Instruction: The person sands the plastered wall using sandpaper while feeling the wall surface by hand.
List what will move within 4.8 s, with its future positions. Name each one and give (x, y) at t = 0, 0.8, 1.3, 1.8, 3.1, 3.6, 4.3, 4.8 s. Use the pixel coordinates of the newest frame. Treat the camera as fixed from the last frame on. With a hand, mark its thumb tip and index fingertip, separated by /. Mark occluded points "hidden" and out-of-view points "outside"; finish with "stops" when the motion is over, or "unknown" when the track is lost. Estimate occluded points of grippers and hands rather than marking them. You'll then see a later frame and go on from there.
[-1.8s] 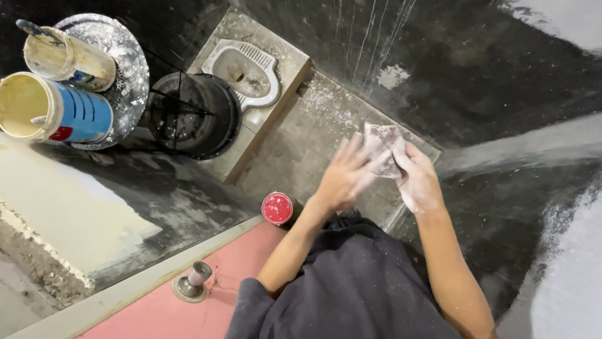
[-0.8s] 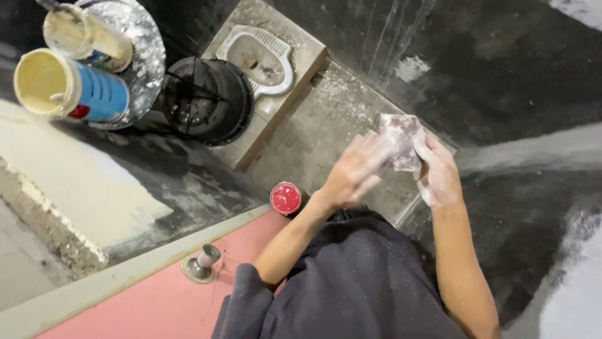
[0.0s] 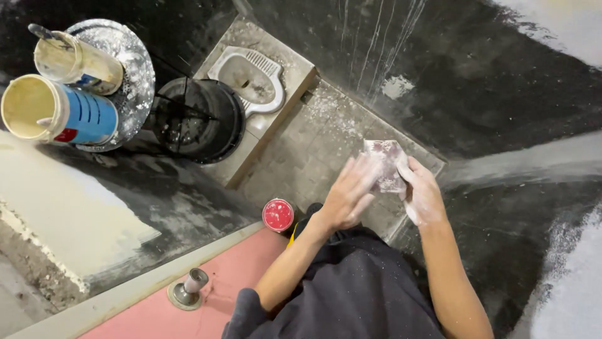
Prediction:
folded maroon sandpaper sheet: (385, 166) (391, 162) (397, 177) (412, 178) (589, 259) outside outside hidden
left hand: (373, 195)/(378, 164) (370, 196)/(378, 168) (360, 167)/(370, 146) (371, 181)/(389, 153) (561, 232)/(576, 227) outside outside outside
right hand: (402, 163)/(392, 155) (408, 163)/(398, 152) (423, 178)/(414, 165) (431, 180)/(424, 166) outside outside outside unknown

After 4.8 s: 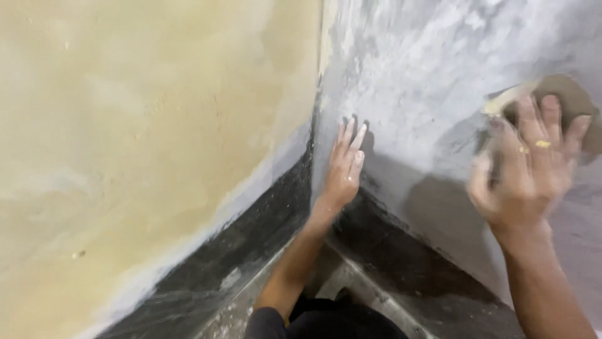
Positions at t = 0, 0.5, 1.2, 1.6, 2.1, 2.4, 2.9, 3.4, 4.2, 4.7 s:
folded maroon sandpaper sheet: (541, 115) (465, 12) outside outside outside outside outside (447, 38) (597, 145) (569, 222)
left hand: (359, 152)/(363, 125) (368, 142)/(367, 117) (367, 143)/(366, 118) (364, 156)/(361, 133) (372, 159)/(372, 134) (370, 159)/(371, 136) (372, 160)/(369, 136) (364, 154)/(362, 130) (388, 176)/(391, 149) (434, 179)/(442, 149)
right hand: (499, 144)/(494, 121) (414, 48)/(399, 25) outside (404, 12)/outside (363, 13)/outside outside outside (445, 64)/(403, 49) (521, 155)/(541, 123) (535, 229)/(527, 204)

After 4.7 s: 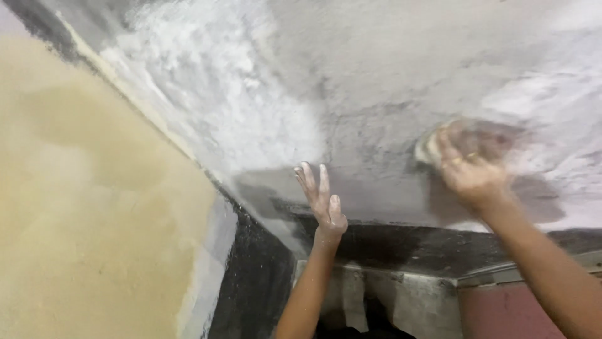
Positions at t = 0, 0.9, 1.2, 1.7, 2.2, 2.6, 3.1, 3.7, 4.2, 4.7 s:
folded maroon sandpaper sheet: (470, 143) (324, 4) outside outside outside outside outside (449, 141) (347, 155) (330, 164)
left hand: (333, 194)/(322, 165) (295, 110)/(278, 73) (258, 91)/(235, 48) (253, 106)/(219, 75) (260, 121)/(230, 92) (278, 131)/(253, 109) (353, 131)/(338, 99) (368, 171)/(356, 146) (336, 186)/(317, 167) (341, 194)/(324, 176)
right hand: (450, 165)/(432, 148) (320, 33)/(298, 25) (311, 29)/(301, 15) (242, 40)/(226, 33) outside (484, 38)/(488, 3) (585, 15)/outside (411, 157)/(414, 132) (353, 171)/(337, 159) (339, 182)/(321, 170)

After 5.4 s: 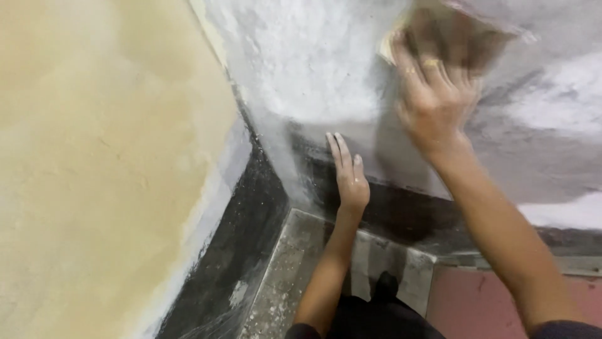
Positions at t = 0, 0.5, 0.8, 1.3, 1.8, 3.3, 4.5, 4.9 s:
folded maroon sandpaper sheet: (451, 40) (407, 49) (378, 104) (422, 125) (529, 183) outside outside outside
left hand: (356, 157)/(337, 133) (352, 160)/(333, 137) (341, 153)/(325, 129) (338, 149)/(320, 128) (399, 158)/(381, 134) (594, 242)/(597, 215) (568, 207)/(569, 180) (551, 204)/(548, 176)
right hand: (397, 69)/(386, 49) (373, 81)/(365, 70) (364, 119)/(351, 111) (406, 141)/(399, 130) (494, 183)/(493, 174) outside outside outside

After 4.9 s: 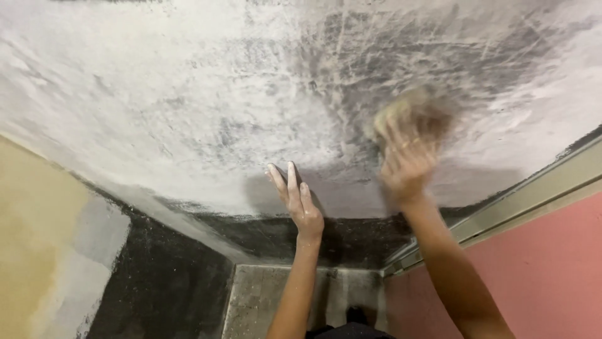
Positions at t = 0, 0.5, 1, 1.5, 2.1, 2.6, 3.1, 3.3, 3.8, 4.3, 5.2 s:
folded maroon sandpaper sheet: (414, 117) (364, 83) (410, 137) (418, 140) (486, 123) (393, 100) (261, 77) (255, 68) (165, 95) (90, 87) outside
left hand: (302, 185)/(291, 164) (295, 183)/(287, 162) (298, 182)/(291, 161) (344, 174)/(341, 150) (356, 175)/(348, 153) (280, 158)/(267, 136) (185, 161)/(174, 140) (163, 161)/(147, 141) (143, 158)/(116, 144) (125, 184)/(95, 177) (146, 195)/(125, 181)
right hand: (396, 137)/(388, 119) (343, 102)/(337, 84) (393, 148)/(384, 136) (398, 151)/(390, 138) (460, 138)/(466, 120) (363, 118)/(361, 100) (245, 90)/(226, 83) (246, 88)/(220, 71) (166, 106)/(141, 97) (98, 118)/(74, 106) (13, 59)/outside

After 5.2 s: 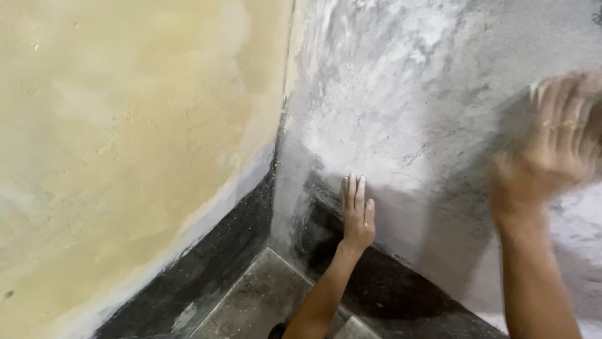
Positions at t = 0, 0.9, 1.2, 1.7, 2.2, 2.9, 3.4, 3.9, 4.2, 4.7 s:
folded maroon sandpaper sheet: (576, 113) (495, 246) outside outside (589, 301) (368, 204) (373, 179) (344, 150) (353, 141) (367, 76)
left hand: (370, 199)/(361, 175) (419, 226)/(417, 201) (432, 233)/(432, 210) (442, 244)/(446, 223) (395, 223)/(386, 198) (328, 171)/(331, 153) (307, 171)/(308, 154) (300, 167)/(299, 151) stops
right hand: (552, 106)/(561, 70) (456, 229)/(467, 217) (544, 291)/(570, 295) outside (562, 296)/outside (348, 197)/(345, 186) (352, 173)/(353, 160) (328, 151)/(323, 136) (339, 148)/(331, 127) (339, 90)/(326, 62)

